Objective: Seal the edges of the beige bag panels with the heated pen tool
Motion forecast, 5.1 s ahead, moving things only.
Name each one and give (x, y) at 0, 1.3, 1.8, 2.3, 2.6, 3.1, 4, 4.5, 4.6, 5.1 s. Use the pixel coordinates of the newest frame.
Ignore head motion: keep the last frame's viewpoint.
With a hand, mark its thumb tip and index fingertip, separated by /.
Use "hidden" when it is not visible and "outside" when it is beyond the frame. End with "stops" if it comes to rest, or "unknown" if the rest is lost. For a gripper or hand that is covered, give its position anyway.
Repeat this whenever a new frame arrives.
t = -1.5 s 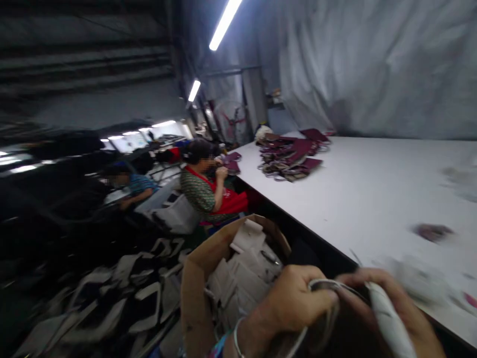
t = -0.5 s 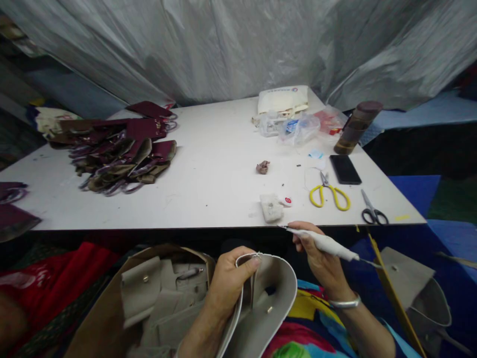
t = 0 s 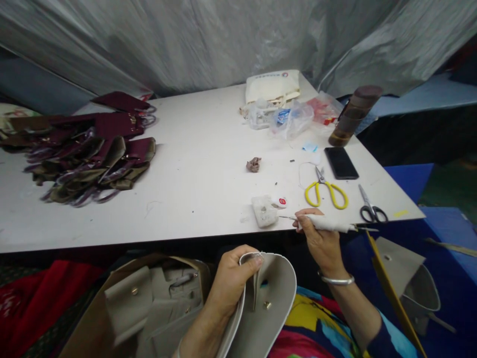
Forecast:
beige bag: (262, 306) (261, 308) (263, 318) (266, 316) (265, 309) (258, 301) (252, 315) (251, 321) (251, 321) (247, 327)
white heated pen tool: (324, 223) (295, 219) (310, 236) (296, 233) (314, 237) (305, 216) (305, 227) (294, 233) (294, 232) (304, 295)
left hand: (265, 259)/(261, 263) (270, 262)/(266, 265) (276, 267)/(271, 271) (278, 272)/(273, 278) (271, 267)/(266, 273) (259, 256)/(255, 260) (256, 260)/(254, 260) (258, 263)/(256, 262) (258, 262)/(256, 262) (253, 261)/(251, 260)
right hand: (299, 214)/(298, 217) (274, 216)/(277, 217) (284, 237)/(283, 248) (274, 239)/(282, 254) (288, 233)/(287, 249) (284, 212)/(283, 216) (282, 228)/(280, 238) (267, 241)/(270, 247) (267, 240)/(270, 247) (262, 278)/(268, 280)

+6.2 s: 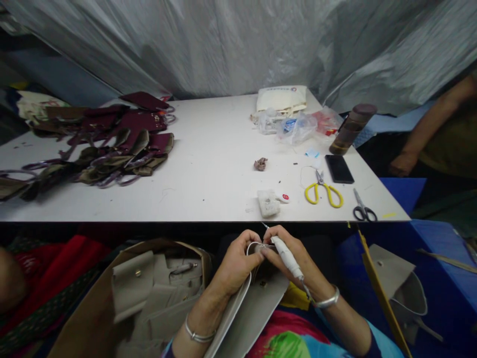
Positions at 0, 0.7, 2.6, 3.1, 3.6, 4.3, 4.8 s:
beige bag: (247, 303) (232, 274) (179, 344) (211, 328) (216, 322) (209, 310) (232, 296)
white heated pen tool: (287, 259) (285, 269) (304, 294) (258, 268) (260, 266) (269, 261) (269, 255)
left hand: (268, 255)/(260, 247) (183, 251)/(188, 252) (98, 280)/(123, 288) (173, 241)/(185, 267) (179, 246)/(187, 268) (225, 255)/(235, 232) (237, 243)/(238, 244)
right hand: (264, 250)/(265, 245) (264, 253)/(266, 250) (258, 295)/(267, 259) (224, 268)/(225, 251) (229, 255)/(231, 256) (237, 245)/(243, 244) (241, 240)/(247, 236)

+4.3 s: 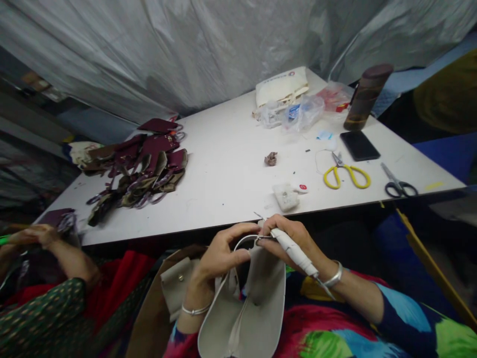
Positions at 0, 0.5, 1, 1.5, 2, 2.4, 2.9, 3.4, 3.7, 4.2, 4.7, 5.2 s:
beige bag: (244, 303) (264, 290) (232, 273) (283, 268) (283, 267) (277, 273) (279, 277) (281, 274) (277, 267) (265, 264) (266, 281) (269, 284)
white heated pen tool: (294, 253) (293, 247) (341, 213) (325, 194) (317, 199) (318, 194) (320, 212) (321, 215) (328, 213) (319, 194) (307, 200) (304, 211)
left hand: (250, 252)/(256, 229) (260, 239)/(261, 240) (235, 218)/(233, 222) (289, 230)/(289, 236) (290, 232)/(290, 236) (286, 233)/(286, 236) (289, 236)/(290, 238) (290, 235)/(289, 238) (283, 229)/(280, 233) (270, 225)/(265, 229) (268, 235)/(264, 237) (274, 236)/(271, 240)
right hand: (260, 241)/(265, 239) (263, 235)/(269, 231) (311, 202)/(309, 207) (304, 192)/(304, 195) (295, 196)/(297, 197) (297, 193)/(299, 195) (298, 215)/(299, 223) (296, 217)/(300, 228) (304, 209)/(302, 217) (298, 192)/(300, 197) (289, 200)/(292, 200) (283, 218)/(286, 226)

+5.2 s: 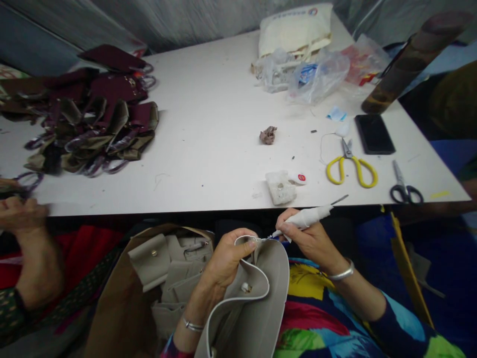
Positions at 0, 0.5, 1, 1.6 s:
beige bag: (250, 301) (251, 304) (248, 305) (251, 316)
white heated pen tool: (306, 218) (299, 220) (308, 266) (290, 258)
right hand: (278, 223)/(279, 230) (272, 225)/(273, 231) (276, 264)/(270, 255) (259, 253)/(266, 246)

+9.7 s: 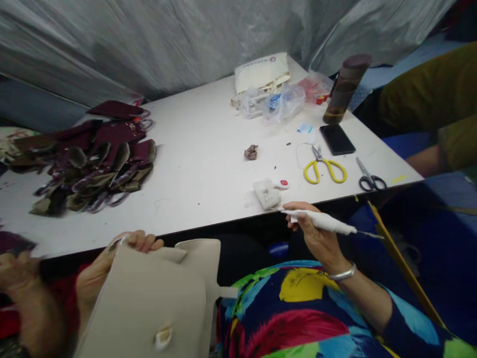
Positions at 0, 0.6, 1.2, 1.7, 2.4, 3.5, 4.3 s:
beige bag: (250, 294) (263, 275) (261, 269) (261, 272) (263, 273) (258, 268) (257, 270)
white heated pen tool: (326, 222) (308, 196) (298, 193) (302, 192) (297, 204) (287, 194) (291, 202)
right hand: (295, 213)/(285, 209) (286, 192)/(286, 196) (276, 193)/(278, 195) (278, 190)/(280, 197) (277, 206)/(281, 220) (269, 193)/(275, 197) (268, 208)/(271, 217)

